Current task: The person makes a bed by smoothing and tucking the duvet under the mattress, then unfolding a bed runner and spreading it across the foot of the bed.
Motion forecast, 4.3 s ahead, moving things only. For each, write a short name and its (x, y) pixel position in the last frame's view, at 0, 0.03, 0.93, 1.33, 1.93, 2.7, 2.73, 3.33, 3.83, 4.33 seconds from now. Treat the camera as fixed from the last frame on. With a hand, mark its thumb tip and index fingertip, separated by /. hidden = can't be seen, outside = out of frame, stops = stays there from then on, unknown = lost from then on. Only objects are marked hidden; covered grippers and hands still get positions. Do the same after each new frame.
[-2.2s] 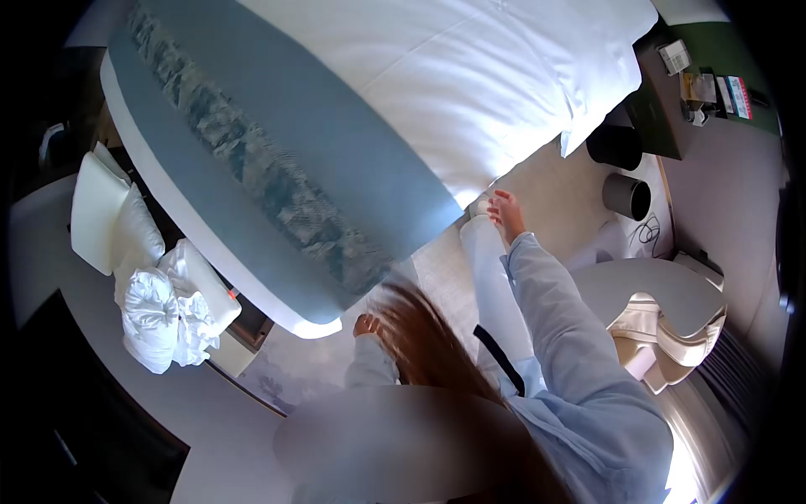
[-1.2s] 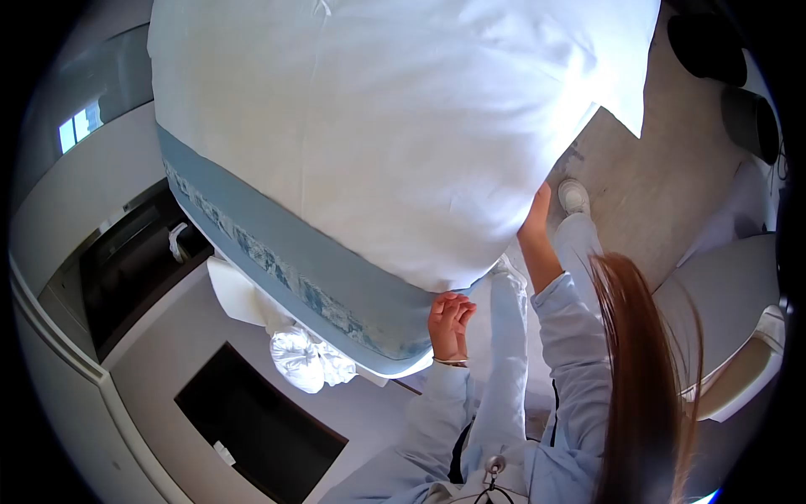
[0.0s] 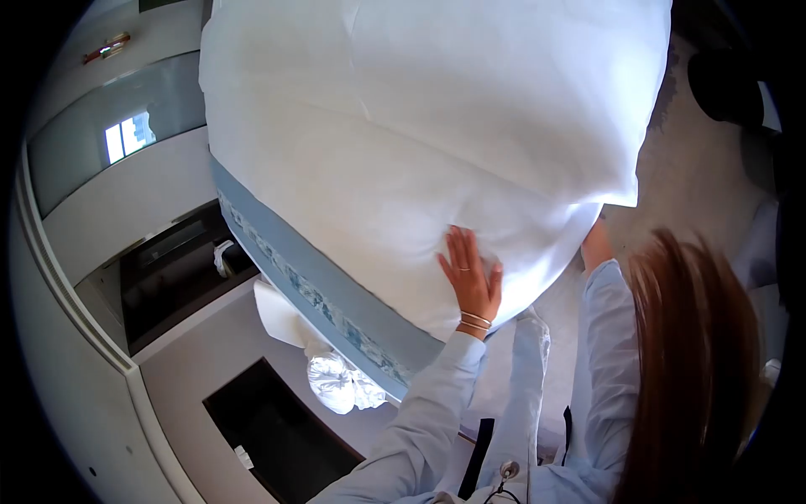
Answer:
white duvet: (403, 145) (402, 142) (409, 169) (418, 199) (427, 159) (355, 102) stops
blue patterned bed runner: (309, 285) (309, 285) (309, 285) (309, 285) (309, 285) (309, 285) (309, 285) (339, 288) (316, 287) (319, 290)
left hand: (502, 265)/(475, 233) (510, 264)/(481, 232) (463, 332)/(463, 314) (493, 329)/(469, 301) (531, 265)/(545, 240) (538, 319)/(549, 308) (523, 319)/(534, 309) (402, 386)/(385, 383) (395, 390)/(402, 389) (390, 398)/(396, 398)
right hand: (607, 204)/(594, 199) (607, 203)/(595, 198) (537, 293)/(542, 300) (574, 280)/(577, 283) (615, 200)/(602, 207) (558, 299)/(559, 297) (544, 311)/(544, 309) (557, 325)/(555, 316) (451, 347)/(454, 336) (462, 339)/(476, 335)

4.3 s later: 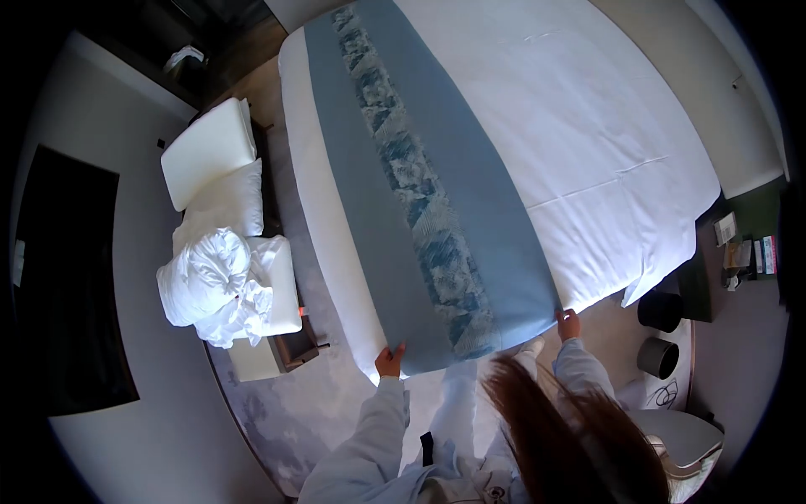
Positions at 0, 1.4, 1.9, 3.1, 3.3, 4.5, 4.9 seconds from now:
white duvet: (542, 139) (542, 139) (542, 139) (612, 186) (618, 184) (632, 182) (623, 181)
blue patterned bed runner: (413, 183) (415, 158) stops
left hand: (403, 346)/(397, 351) (486, 445)/(498, 441) (476, 422)/(484, 424) (649, 295)/(640, 287) (635, 302)/(625, 297) (655, 289)/(645, 281) (649, 298)/(639, 288)
right hand: (556, 312)/(563, 314) (622, 382)/(614, 376) (647, 391)/(644, 383) (653, 278)/(649, 281) (667, 294)/(663, 297) (686, 264)/(684, 267) (674, 269)/(677, 274)

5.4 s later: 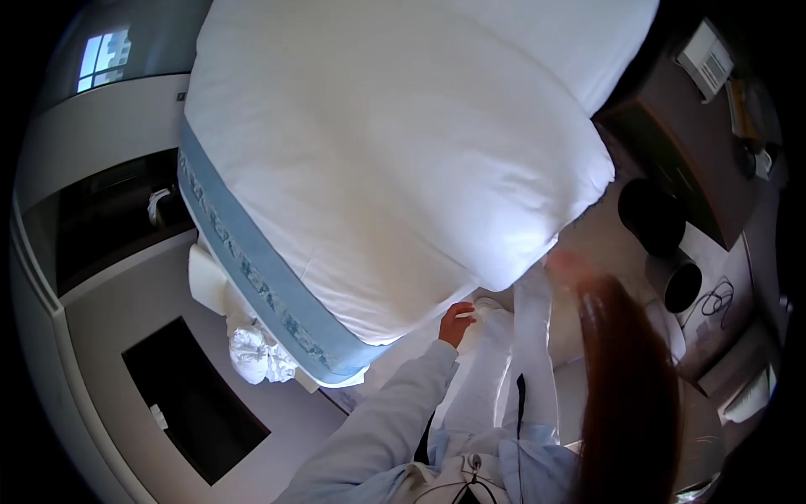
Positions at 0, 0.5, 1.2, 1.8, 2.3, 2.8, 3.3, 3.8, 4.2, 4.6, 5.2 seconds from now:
white duvet: (371, 157) (378, 176) (403, 170) (412, 160) (194, 202) stops
left hand: (472, 318)/(471, 305) (488, 315)/(485, 301) (522, 287)/(515, 281) (504, 283)/(490, 274) (461, 301)/(467, 312) (266, 471)/(277, 475) (304, 494)/(306, 491) (341, 499)/(339, 496) (320, 491)/(320, 490) (288, 471)/(287, 470) (251, 438)/(253, 439)
right hand: (573, 248)/(573, 241) (612, 190)/(621, 182) (596, 192)/(585, 190) (630, 210)/(628, 211) (600, 264)/(601, 259) (286, 445)/(281, 449) (239, 476)/(241, 478) (267, 472)/(267, 472) (270, 466)/(270, 466) (241, 432)/(241, 431) (221, 407)/(221, 406)

